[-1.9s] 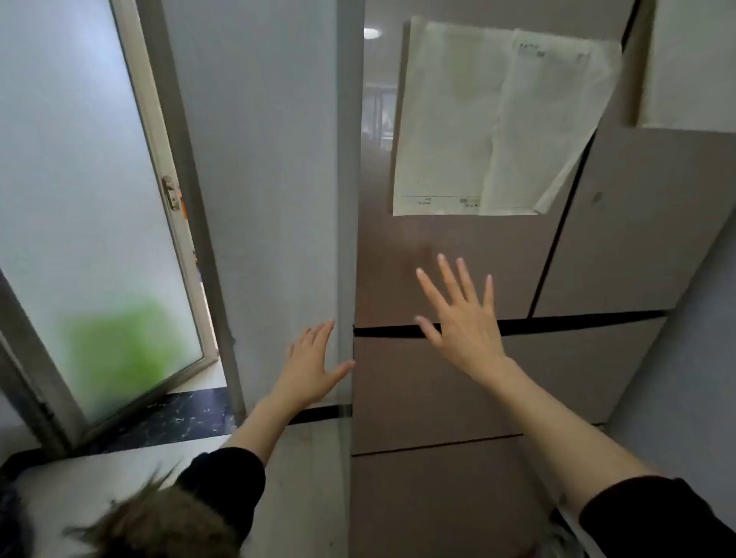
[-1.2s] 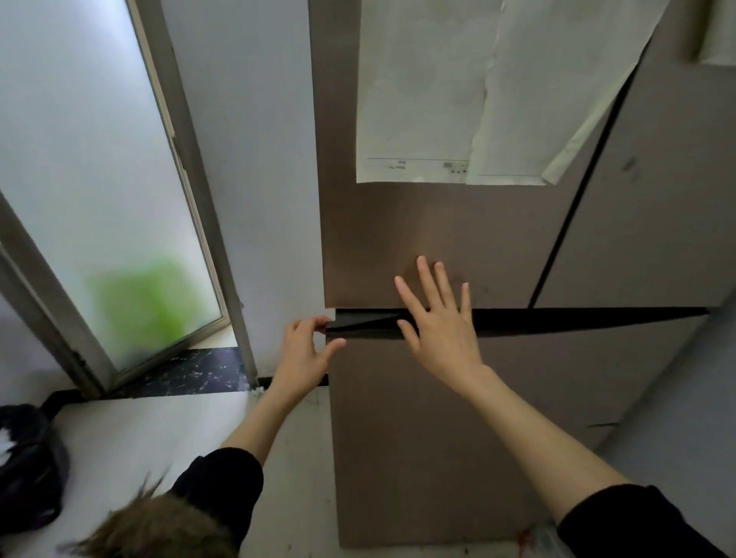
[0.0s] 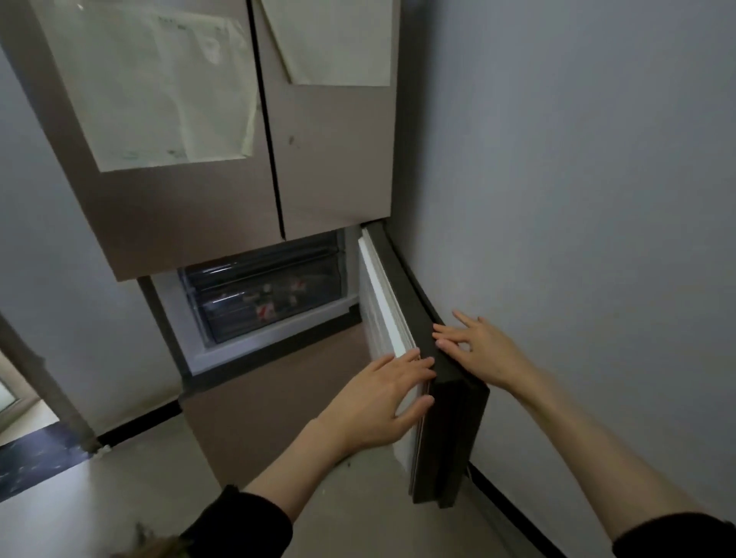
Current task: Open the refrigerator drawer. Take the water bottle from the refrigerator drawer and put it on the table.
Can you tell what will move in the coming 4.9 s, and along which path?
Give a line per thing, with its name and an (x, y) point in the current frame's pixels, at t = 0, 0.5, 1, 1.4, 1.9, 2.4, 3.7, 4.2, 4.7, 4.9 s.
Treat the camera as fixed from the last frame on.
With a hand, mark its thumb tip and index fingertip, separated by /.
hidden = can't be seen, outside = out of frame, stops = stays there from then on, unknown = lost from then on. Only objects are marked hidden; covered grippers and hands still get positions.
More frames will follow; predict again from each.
brown refrigerator compartment door with white lining: (408, 351) (444, 335) (479, 324) (453, 312) stops
clear plastic refrigerator drawer: (270, 297) (270, 297) (270, 297) (270, 297) (270, 297) (278, 296) (309, 313) stops
water bottle with red label: hidden hidden hidden hidden hidden hidden (287, 326) (287, 326) (271, 354) (272, 358)
water bottle with red label: hidden hidden hidden hidden hidden hidden (340, 314) (340, 314) (336, 333) (334, 339)
left hand: (433, 393)/(439, 364) (514, 350)/(515, 317) (422, 322)/(416, 291) (306, 311)/(293, 294) (212, 298)/(234, 292) (212, 298)/(227, 292) (245, 354)/(271, 351) (287, 321)/(297, 329) (298, 343)/(293, 331) (301, 349)/(291, 335)
right hand: (435, 338)/(428, 326) (553, 309)/(554, 305) (482, 302)/(489, 268) (344, 297)/(347, 278) (332, 270)/(317, 281) (332, 265)/(312, 266) (379, 300)/(363, 310) (352, 288)/(347, 305) (324, 335)/(325, 332) (330, 341)/(323, 332)

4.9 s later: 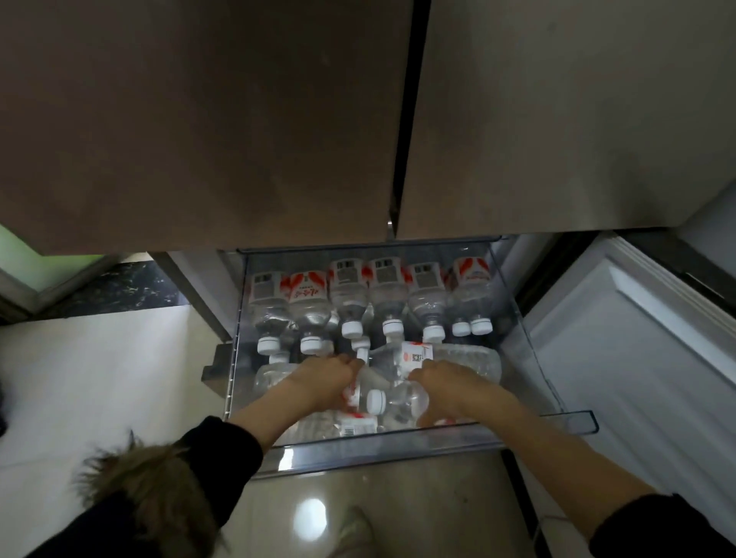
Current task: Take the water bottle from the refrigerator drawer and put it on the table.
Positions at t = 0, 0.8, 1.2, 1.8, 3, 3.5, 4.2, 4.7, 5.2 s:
water bottle with red label: (320, 388) (321, 343) outside hidden hidden hidden hidden hidden hidden
water bottle with red label: (423, 402) (433, 360) outside hidden hidden hidden hidden hidden hidden
left hand: (361, 411)/(358, 362) (330, 365)/(296, 293) outside unknown
right hand: (412, 425)/(410, 385) (411, 372)/(435, 298) outside unknown

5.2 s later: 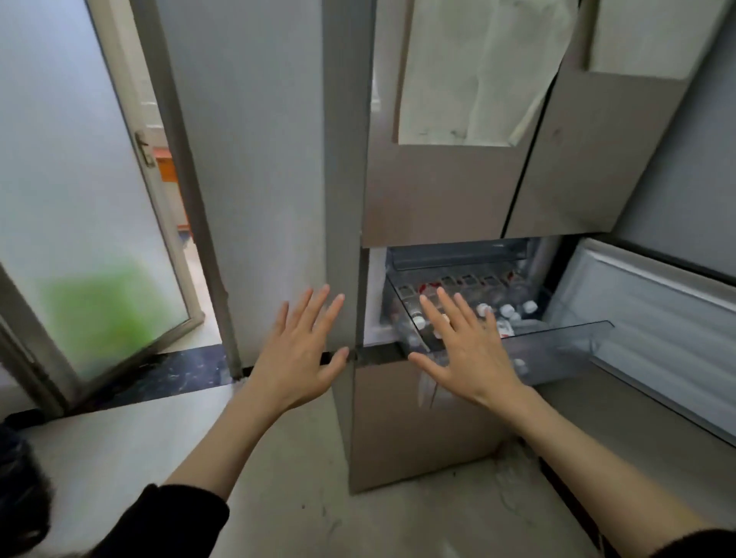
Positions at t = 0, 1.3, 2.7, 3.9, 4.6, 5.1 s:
water bottle with red label: hidden (488, 348) (480, 352) (451, 265) hidden hidden
water bottle with red label: hidden (508, 330) (520, 318) (479, 242) outside hidden
left hand: (347, 346)/(340, 288) (489, 325)/(484, 319) (498, 352)/(478, 340) (445, 261)/(387, 242) unknown
right hand: (413, 351)/(428, 289) (504, 309)/(502, 309) (520, 309)/(515, 291) (469, 244)/(462, 215) outside unknown

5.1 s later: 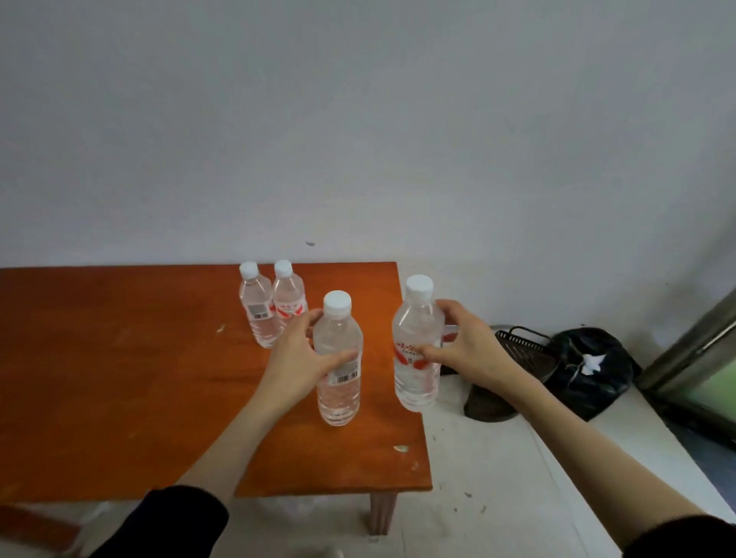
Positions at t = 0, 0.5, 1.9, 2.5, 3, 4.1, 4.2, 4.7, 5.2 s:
water bottle with red label: (338, 361) (331, 299) (336, 307) stops
water bottle with red label: (417, 346) (366, 289) (364, 303) stops
left hand: (357, 350)/(328, 304) (343, 296)/(330, 271) (452, 219)/(461, 164) unknown
right hand: (413, 351)/(425, 303) (369, 301)/(376, 272) (514, 236)/(549, 178) unknown

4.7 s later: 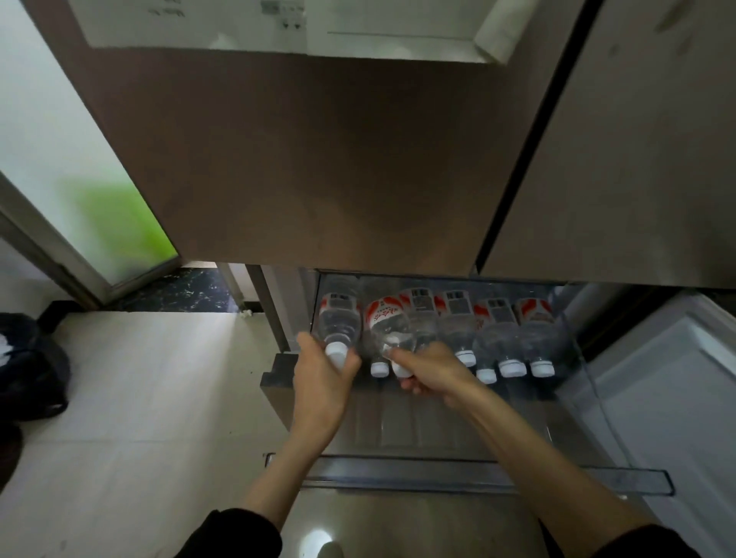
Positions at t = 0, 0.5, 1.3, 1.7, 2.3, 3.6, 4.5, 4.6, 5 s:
water bottle with red label: (338, 322) (342, 367) (361, 376) (362, 376) hidden hidden hidden hidden hidden
water bottle with red label: (390, 328) (417, 375) (412, 384) (413, 382) outside hidden hidden hidden hidden
left hand: (354, 349)/(328, 344) (346, 313)/(326, 312) (374, 354)/(363, 332) (358, 340)/(356, 326) unknown
right hand: (390, 347)/(396, 366) (417, 326)/(443, 324) (409, 369)/(416, 343) (409, 353)/(411, 336) outside unknown

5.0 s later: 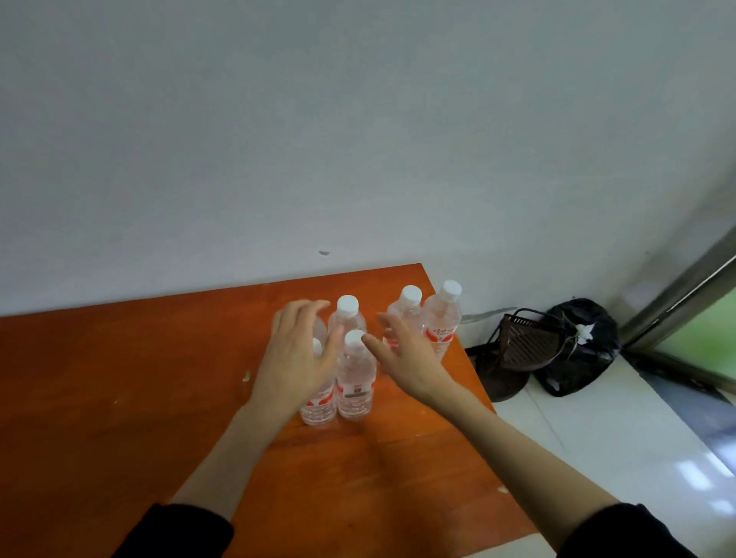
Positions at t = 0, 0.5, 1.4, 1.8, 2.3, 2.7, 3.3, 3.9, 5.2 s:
left hand: (341, 322)/(329, 295) outside unknown
right hand: (360, 333)/(373, 309) outside unknown

